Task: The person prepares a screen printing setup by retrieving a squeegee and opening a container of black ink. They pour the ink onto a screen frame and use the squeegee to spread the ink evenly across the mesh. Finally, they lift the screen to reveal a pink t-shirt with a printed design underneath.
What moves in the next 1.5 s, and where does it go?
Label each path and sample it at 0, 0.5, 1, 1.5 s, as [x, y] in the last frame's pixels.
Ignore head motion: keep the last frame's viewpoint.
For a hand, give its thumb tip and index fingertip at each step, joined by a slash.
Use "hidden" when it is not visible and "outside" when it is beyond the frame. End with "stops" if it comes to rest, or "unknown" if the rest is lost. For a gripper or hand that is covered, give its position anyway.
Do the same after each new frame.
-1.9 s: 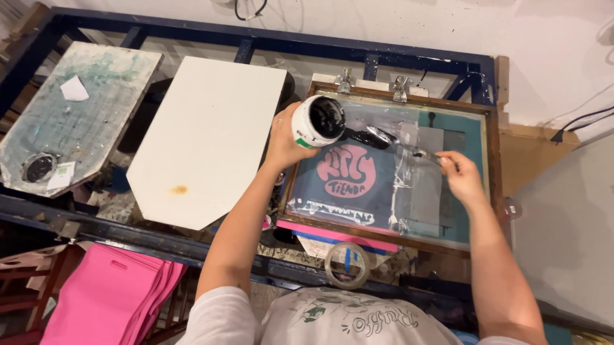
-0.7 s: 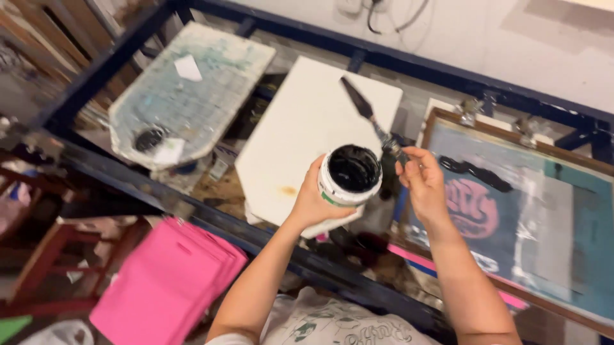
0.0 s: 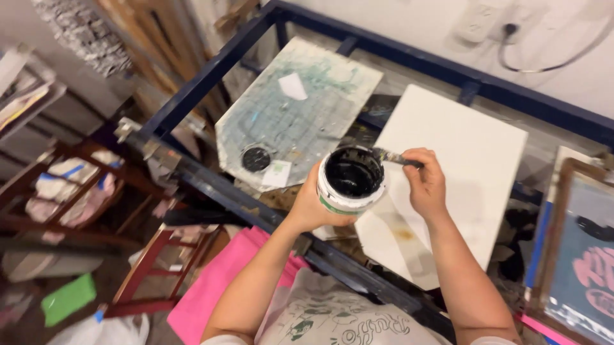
white jar of black ink: [351, 181] [190, 131] [222, 105] [227, 97]
black-handled palette knife: [378, 154] [290, 143] [282, 142] [287, 132]
left hand: [352, 220]/[329, 157] [224, 158]/[169, 127] [241, 123]/[207, 97] [255, 153]/[242, 143]
right hand: [407, 162]/[407, 154] [321, 135]/[316, 134] [299, 133]/[296, 134] [357, 179]/[355, 174]

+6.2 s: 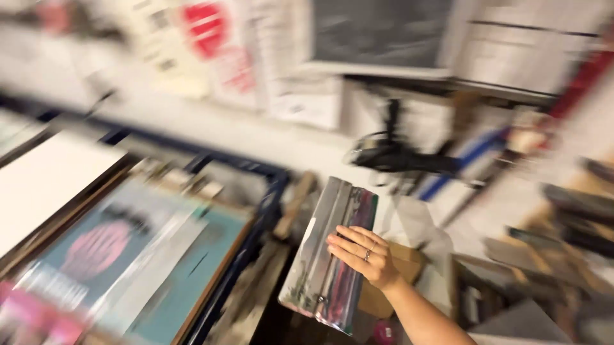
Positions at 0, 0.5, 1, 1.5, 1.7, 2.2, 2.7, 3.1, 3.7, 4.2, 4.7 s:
aluminum squeegee: [329, 255] outside outside outside outside [33, 344] [108, 223] [139, 201] [144, 200] [138, 203] [97, 233]
wooden screen printing frame: [134, 259] [134, 259] [134, 259] [134, 259] [134, 259] [134, 259] [142, 254] [135, 248] [142, 250] [146, 252] [150, 250]
right hand: [335, 251]/[328, 249] outside outside outside outside [26, 342]/[43, 328] [102, 225]/[112, 215] [127, 210]/[140, 198] [131, 210]/[145, 196] [128, 213]/[140, 198] [87, 242]/[98, 230]

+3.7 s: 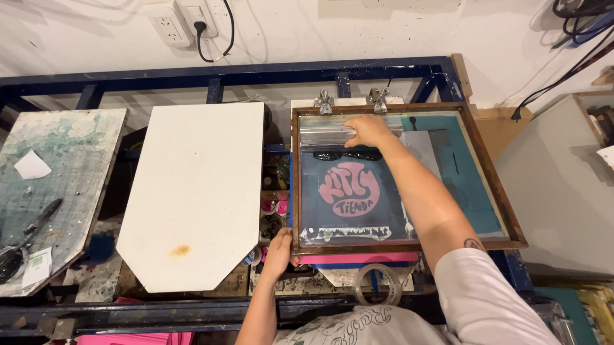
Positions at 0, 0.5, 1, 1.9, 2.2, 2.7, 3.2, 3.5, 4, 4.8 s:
aluminum squeegee: [351, 134] [351, 138] [355, 175] [361, 172] [353, 139] [354, 143] [357, 158] [360, 189] [364, 227] [355, 148]
left hand: [289, 235]/[299, 234] [287, 235]/[298, 233] [286, 233]/[296, 229] [299, 235]/[290, 246] [294, 201]/[281, 212] [319, 154]/[320, 146] [320, 162]/[319, 164] [320, 192]/[320, 195] [320, 232]/[322, 232] [321, 154]/[322, 153]
right hand: [346, 148]/[344, 131] [347, 151]/[345, 134] [353, 186]/[349, 173] [356, 184]/[360, 171] [348, 152]/[347, 137] [354, 153]/[364, 138] [355, 167]/[369, 154] [359, 198]/[373, 185] [366, 238]/[379, 223] [359, 161]/[369, 146]

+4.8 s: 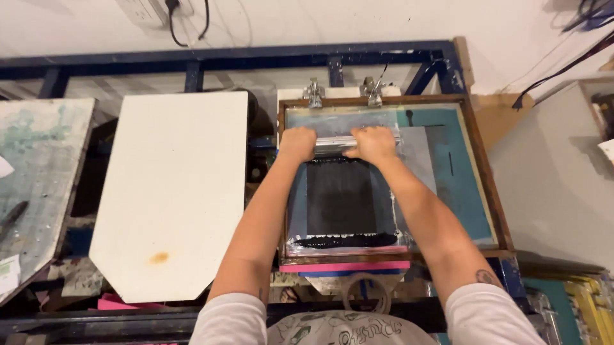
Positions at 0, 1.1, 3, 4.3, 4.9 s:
aluminum squeegee: [343, 145] [350, 231] [351, 134] [343, 135] [350, 237]
wooden screen printing frame: [390, 176] [390, 176] [438, 150] [385, 170] [382, 165]
left hand: [307, 151]/[307, 150] [306, 233]/[307, 229] [200, 187]/[233, 165] [273, 240]/[269, 229] [273, 237]/[269, 228]
right hand: [348, 158]/[359, 142] [350, 236]/[365, 224] [357, 150]/[373, 89] [342, 146]/[353, 135] [354, 243]/[362, 229]

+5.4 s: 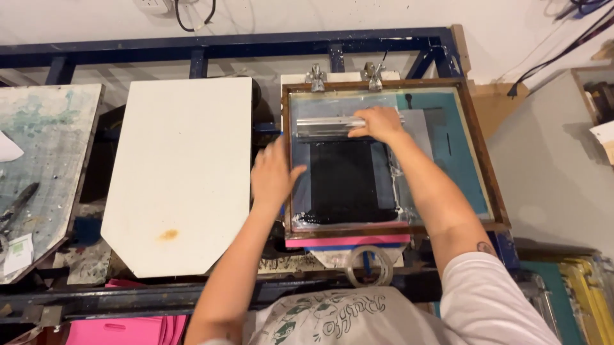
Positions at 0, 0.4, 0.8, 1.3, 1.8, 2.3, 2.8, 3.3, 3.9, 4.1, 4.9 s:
aluminum squeegee: [349, 127] [351, 126] [356, 134] [362, 190] [363, 200] [356, 127] [363, 162] [367, 207] [357, 200] [358, 199] [360, 181]
wooden screen printing frame: [389, 154] [389, 154] [389, 154] [389, 154] [389, 154] [389, 154] [389, 154] [389, 154] [391, 153] [394, 152] [407, 150]
left hand: [303, 169]/[280, 138] [314, 133]/[315, 129] [318, 136]/[318, 138] [320, 192]/[320, 192] [321, 206]/[320, 206] [321, 135]/[319, 130] [320, 169]/[320, 165] [321, 211]/[321, 208] [295, 211]/[286, 224] [299, 215]/[285, 229] [295, 204]/[288, 226]
right hand: [349, 137]/[357, 123] [350, 137]/[360, 123] [349, 142]/[366, 130] [358, 199]/[371, 186] [362, 213]/[374, 198] [357, 138]/[365, 124] [358, 172]/[370, 159] [362, 215]/[374, 202] [361, 211]/[369, 194] [361, 211]/[369, 193] [358, 196]/[371, 173]

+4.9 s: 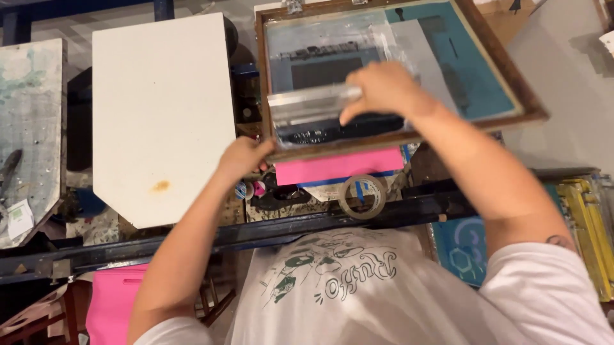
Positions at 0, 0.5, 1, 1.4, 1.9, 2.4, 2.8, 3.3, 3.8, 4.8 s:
aluminum squeegee: [341, 108] [341, 73] [342, 30] [340, 40] [359, 38] [362, 88] [347, 116] [352, 132] [336, 59] [339, 26]
wooden screen printing frame: [391, 72] [433, 18] [423, 46] [405, 77] [373, 80] stops
left hand: [275, 140]/[271, 164] [191, 53]/[250, 73] [203, 81]/[257, 93] [231, 127]/[272, 142] [270, 167]/[286, 185] [271, 167]/[285, 188] [271, 168]/[287, 188] [269, 169]/[287, 188] [267, 170]/[286, 186] [273, 173]/[282, 175]

